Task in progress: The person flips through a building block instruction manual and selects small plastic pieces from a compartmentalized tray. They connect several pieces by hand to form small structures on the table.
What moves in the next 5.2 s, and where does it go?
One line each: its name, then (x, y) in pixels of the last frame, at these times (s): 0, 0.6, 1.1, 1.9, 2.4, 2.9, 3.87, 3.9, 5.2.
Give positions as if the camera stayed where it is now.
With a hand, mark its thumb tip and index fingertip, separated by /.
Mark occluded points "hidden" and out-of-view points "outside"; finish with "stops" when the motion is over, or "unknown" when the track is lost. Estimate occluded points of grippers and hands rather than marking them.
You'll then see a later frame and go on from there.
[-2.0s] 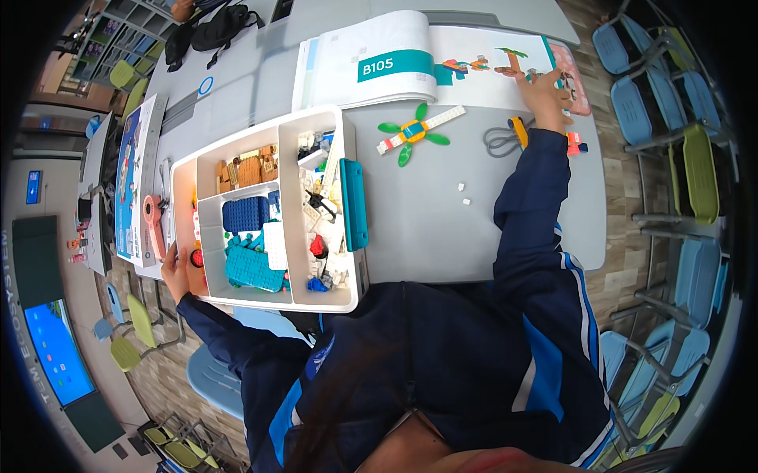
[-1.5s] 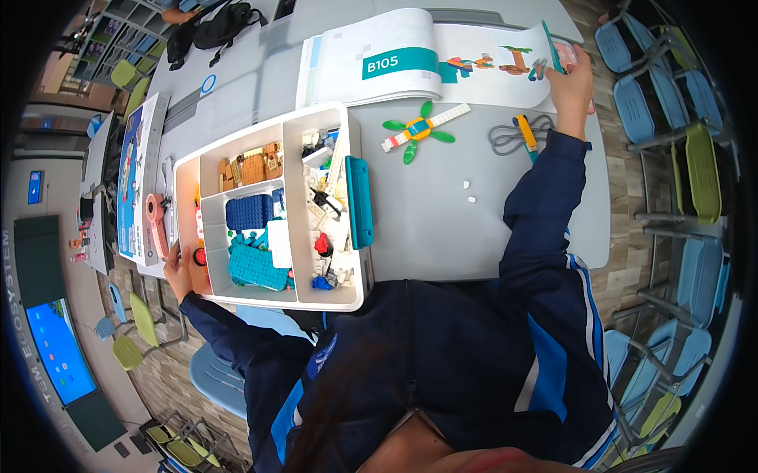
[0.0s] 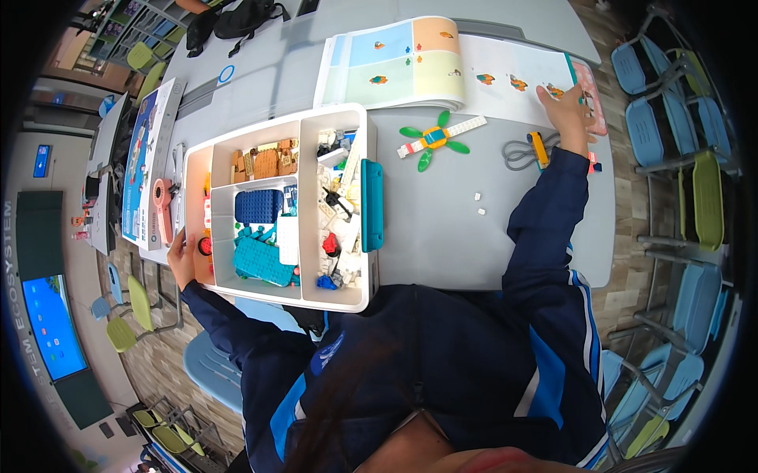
right hand: (538, 91)/(579, 88) (374, 92)/(370, 64) (537, 86)/(579, 83) (369, 105)/(358, 72) (415, 78)/(429, 84) (463, 55)/(483, 42) (548, 60)/(560, 53) (541, 53)/(548, 45) (534, 57)/(555, 57)

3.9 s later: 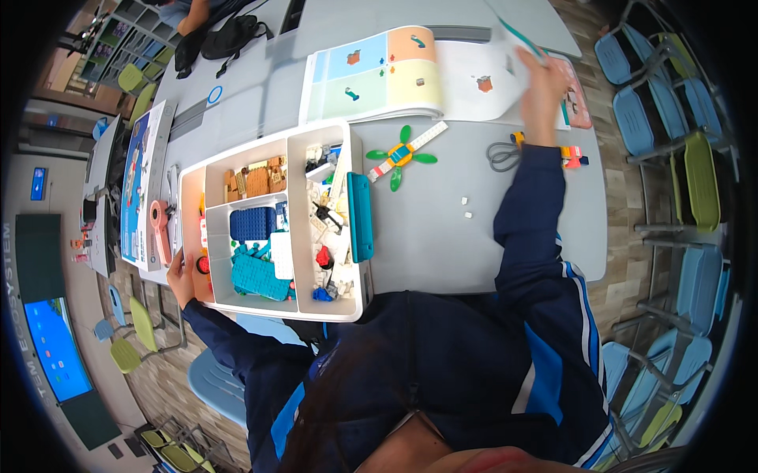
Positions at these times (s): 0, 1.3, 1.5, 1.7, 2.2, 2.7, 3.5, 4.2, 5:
right hand: (521, 50)/(528, 42) (516, 55)/(538, 52) (536, 77)/(564, 84) (528, 81)/(559, 82) (550, 85)/(573, 73) (542, 89)/(555, 85) (406, 88)/(413, 81) (423, 72)/(433, 45) (558, 89)/(565, 85)

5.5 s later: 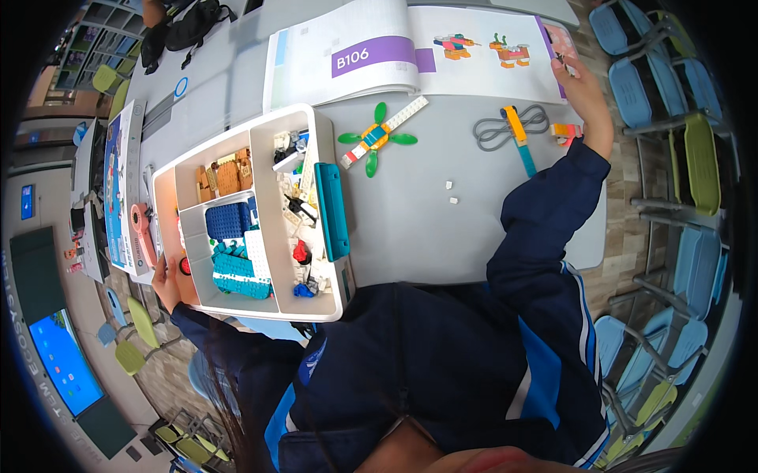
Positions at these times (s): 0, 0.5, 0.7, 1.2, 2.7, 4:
white compartment tray of bricks: (249, 218) (244, 232) (243, 242) (240, 248) stops
left hand: (171, 258)/(165, 253) (169, 262)/(161, 258) (167, 270)/(162, 264) (165, 271)/(162, 267) (170, 269)/(171, 271) (168, 269)/(170, 272)
right hand: (550, 60)/(563, 59) (534, 58)/(557, 61) (541, 58)/(561, 63) (534, 71)/(559, 72) (370, 101)/(376, 75) (548, 79)/(564, 61)

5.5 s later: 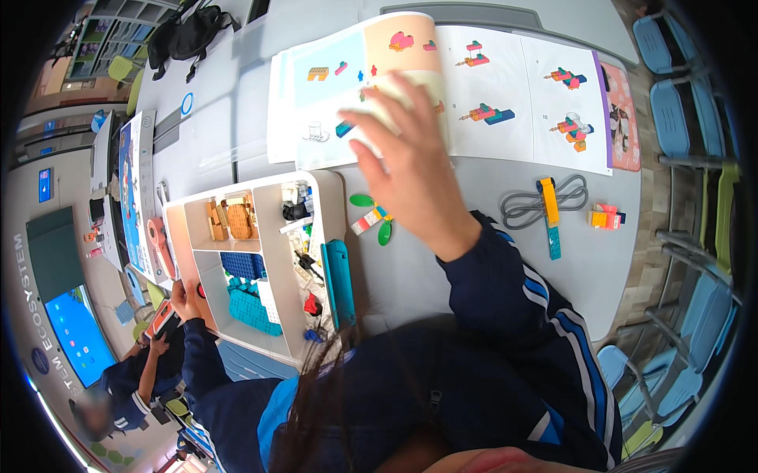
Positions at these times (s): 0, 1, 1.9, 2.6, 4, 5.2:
white compartment tray of bricks: (259, 264) (261, 266) (251, 264) (250, 271) stops
right hand: (371, 141)/(351, 114) (407, 128)/(434, 66) (549, 91)/(575, 89) (532, 104)/(585, 57) (606, 156)/(606, 113) (606, 163)/(605, 109)

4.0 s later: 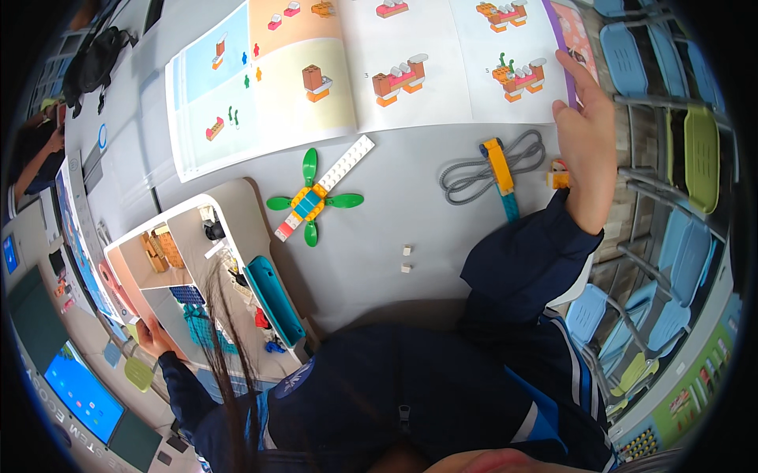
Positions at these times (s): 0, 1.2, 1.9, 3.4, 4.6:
building block instruction manual: (348, 66) (350, 64) (355, 54) (346, 49) (347, 31)
white compartment tray of bricks: (204, 290) (202, 290) (204, 287) (207, 236) (216, 227)
left hand: (147, 319)/(149, 318) (147, 317)/(146, 316) (146, 316)/(149, 316) (147, 299)/(143, 299) (147, 295)/(139, 290)
right hand: (562, 106)/(558, 57) (564, 114)/(556, 53) (313, 127)/(296, 63) (312, 125)/(260, 107) (456, 282)/(437, 288)

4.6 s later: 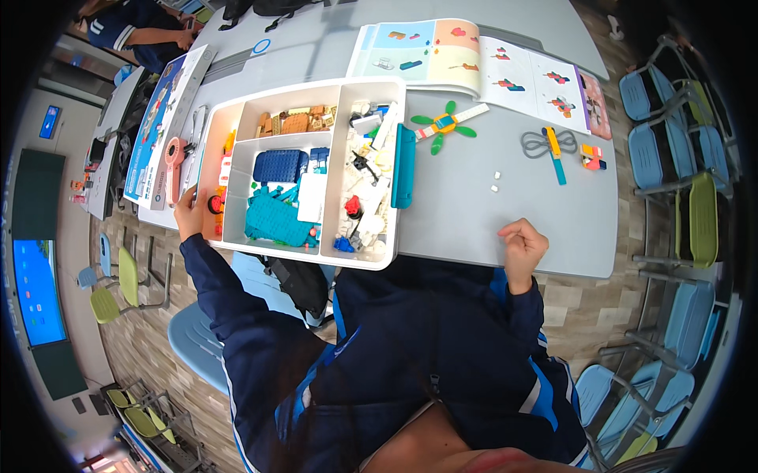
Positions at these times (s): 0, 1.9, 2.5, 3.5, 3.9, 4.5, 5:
white compartment tray of bricks: (303, 173) (317, 183) (314, 180) (306, 185) stops
right hand: (517, 238)/(504, 235) (515, 191)/(504, 174) (471, 192)/(470, 182) (283, 116)/(268, 120) (318, 96)/(293, 91) (331, 119)/(320, 123) (329, 103)/(291, 113)

